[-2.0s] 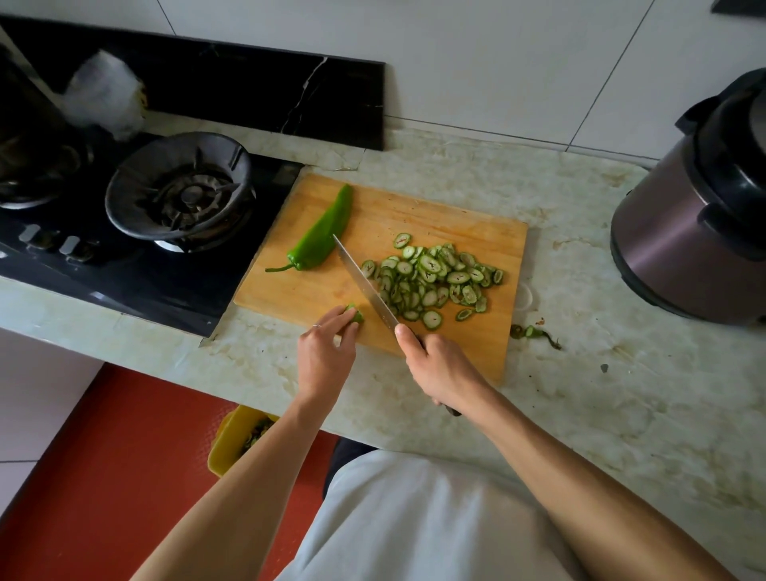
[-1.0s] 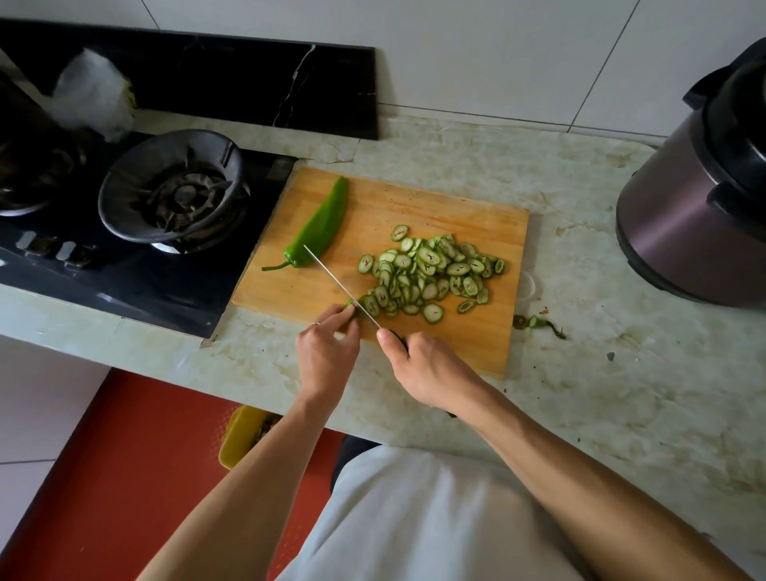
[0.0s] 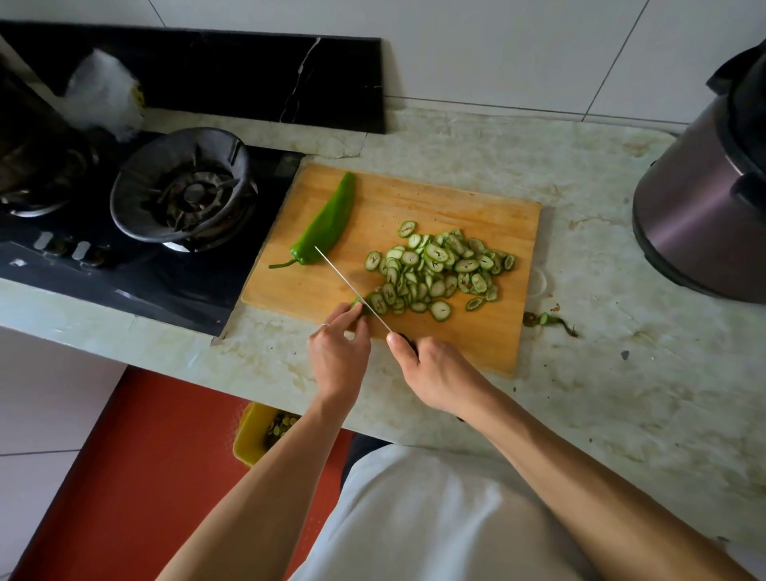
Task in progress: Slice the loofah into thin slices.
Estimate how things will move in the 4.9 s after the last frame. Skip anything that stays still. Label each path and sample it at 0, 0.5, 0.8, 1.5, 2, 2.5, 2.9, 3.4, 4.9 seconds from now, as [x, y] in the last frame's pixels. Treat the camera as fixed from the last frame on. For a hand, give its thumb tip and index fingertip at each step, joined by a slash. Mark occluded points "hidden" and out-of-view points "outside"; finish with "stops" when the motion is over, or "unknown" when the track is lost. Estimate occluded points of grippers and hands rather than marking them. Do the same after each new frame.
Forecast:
right hand: [390, 335]/[414, 375] [394, 322]/[417, 370] [383, 315]/[403, 361] [399, 321]/[420, 369] [388, 330]/[410, 375] [376, 318]/[399, 364] [386, 323]/[406, 366] [381, 324]/[405, 371] [386, 327]/[414, 369]

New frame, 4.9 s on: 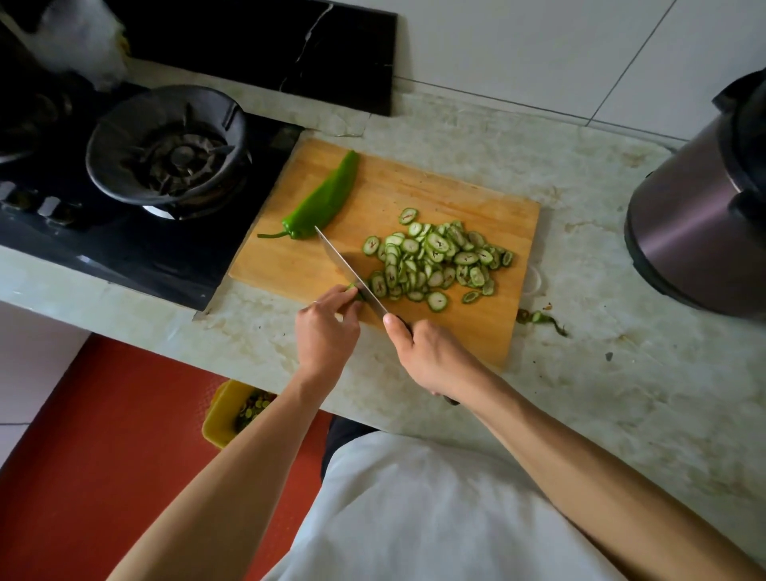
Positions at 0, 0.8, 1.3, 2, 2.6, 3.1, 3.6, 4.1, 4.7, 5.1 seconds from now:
kitchen knife with dark handle: [370, 296] [378, 304] [404, 285] [422, 273] [373, 299] [370, 299] [366, 291] [374, 298] [365, 290] [375, 302]
left hand: [353, 304]/[355, 291] [351, 306]/[354, 291] [345, 301]/[349, 283] [352, 297]/[340, 283] [354, 302]/[350, 288] stops
right hand: [387, 313]/[412, 357] [395, 325]/[420, 370] [419, 307]/[440, 344] [434, 301]/[463, 334] [393, 317]/[409, 359] [391, 319]/[412, 359] [385, 309]/[396, 347] [393, 317]/[411, 362] [382, 308]/[392, 350] [392, 321]/[409, 362]

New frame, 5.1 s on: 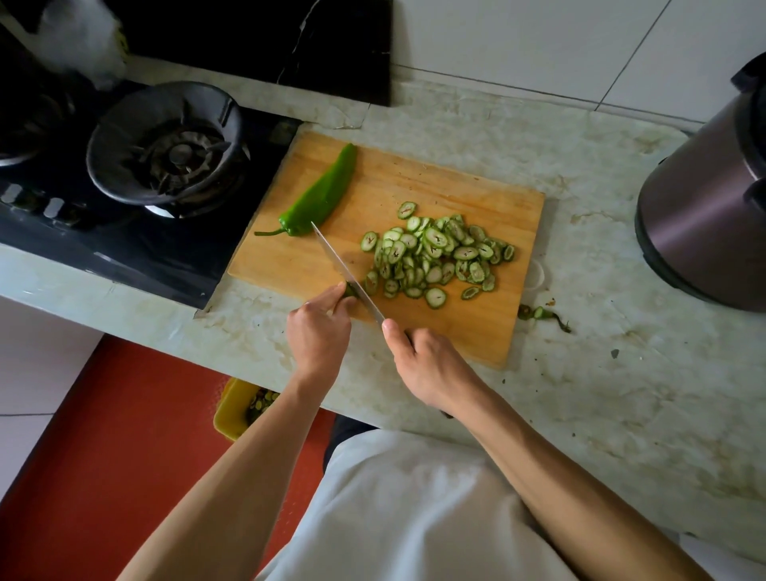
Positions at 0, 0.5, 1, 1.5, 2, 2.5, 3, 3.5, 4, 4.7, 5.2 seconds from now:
kitchen knife with dark handle: [367, 301] [354, 287] [363, 301] [361, 300] [365, 303] [385, 285] [365, 302] [353, 292] [354, 294] [357, 299] [363, 297]
right hand: [385, 320]/[402, 361] [367, 304]/[382, 345] [376, 322]/[396, 359] [380, 317]/[388, 350] [381, 321]/[405, 364] [399, 305]/[416, 353] [386, 324]/[412, 372] [371, 312]/[394, 355] [370, 313]/[390, 358] [372, 320]/[394, 364] [382, 314]/[403, 366]

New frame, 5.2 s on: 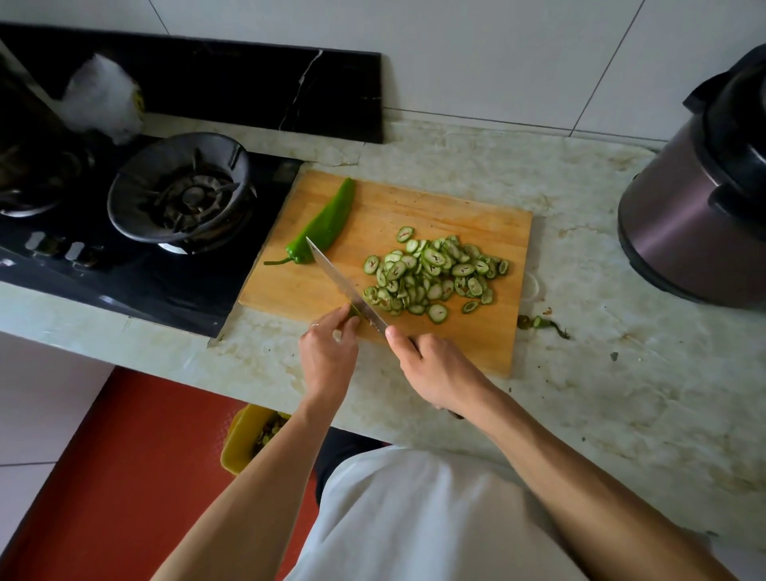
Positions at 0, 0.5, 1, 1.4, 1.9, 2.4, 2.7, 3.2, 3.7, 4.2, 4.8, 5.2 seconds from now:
right hand: [389, 327]/[412, 376] [384, 334]/[413, 379] [378, 327]/[403, 372] [374, 324]/[391, 364] [377, 332]/[400, 374] [394, 318]/[413, 360] [382, 326]/[405, 374] [383, 327]/[409, 378] [387, 313]/[372, 343] [376, 322]/[378, 362] [386, 325]/[400, 370] [379, 331]/[405, 377]

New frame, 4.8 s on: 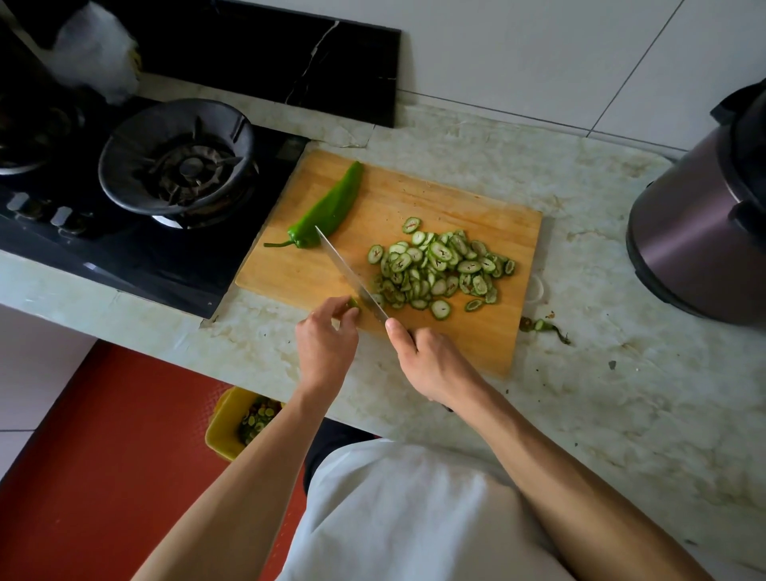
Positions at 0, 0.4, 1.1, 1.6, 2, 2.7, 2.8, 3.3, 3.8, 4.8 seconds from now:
right hand: [390, 320]/[401, 366] [383, 326]/[407, 374] [375, 319]/[402, 368] [379, 322]/[396, 361] [370, 317]/[388, 364] [379, 316]/[398, 367] stops

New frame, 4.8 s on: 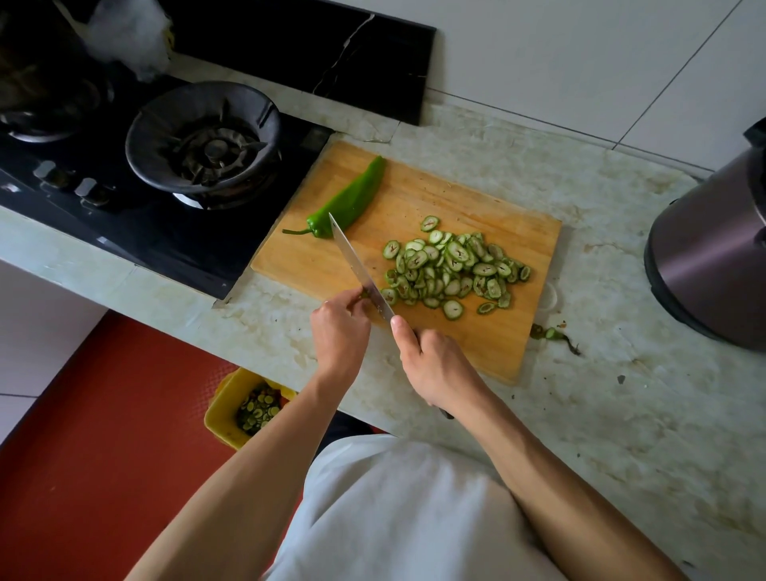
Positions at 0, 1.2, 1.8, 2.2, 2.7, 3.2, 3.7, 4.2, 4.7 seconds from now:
kitchen knife with dark handle: [377, 297] [377, 295] [392, 291] [408, 287] [389, 290] [375, 296] [377, 299] [372, 303] [370, 299]
left hand: [357, 301]/[364, 288] [358, 300]/[364, 293] [348, 294]/[348, 278] [362, 305]/[354, 284] [354, 296]/[347, 286] [366, 306]/[363, 301] [361, 303]/[357, 293] stops
right hand: [395, 314]/[415, 368] [391, 309]/[407, 363] [405, 303]/[414, 354] [421, 303]/[426, 349] [406, 307]/[413, 350] [393, 310]/[401, 358] [396, 316]/[401, 355] [391, 316]/[406, 368] [385, 313]/[397, 365]

